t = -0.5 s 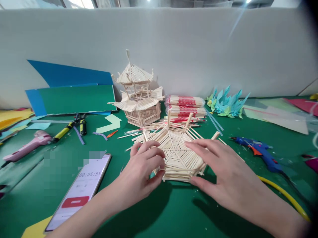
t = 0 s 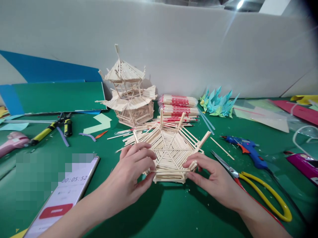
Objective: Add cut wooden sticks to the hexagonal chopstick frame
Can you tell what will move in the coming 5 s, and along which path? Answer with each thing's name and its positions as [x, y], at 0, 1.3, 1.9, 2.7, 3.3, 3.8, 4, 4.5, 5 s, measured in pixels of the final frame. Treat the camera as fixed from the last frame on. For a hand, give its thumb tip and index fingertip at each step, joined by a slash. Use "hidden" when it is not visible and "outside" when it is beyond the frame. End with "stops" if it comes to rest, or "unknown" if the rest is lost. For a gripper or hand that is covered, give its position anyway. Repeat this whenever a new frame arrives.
left hand: [151, 169]/[153, 177] [178, 181]/[183, 170] [176, 177]/[182, 180] [174, 179]/[181, 175] [174, 180]/[182, 173] [175, 175]/[183, 165] [174, 187]/[184, 174] [146, 187]/[145, 168] [147, 187]/[147, 168]
right hand: [188, 173]/[184, 170] [187, 170]/[185, 172] [187, 172]/[185, 170] [186, 170]/[184, 171] [186, 172]/[183, 172] [185, 174]/[181, 164] [186, 175]/[182, 161] [189, 174]/[184, 171] [189, 172]/[184, 172]

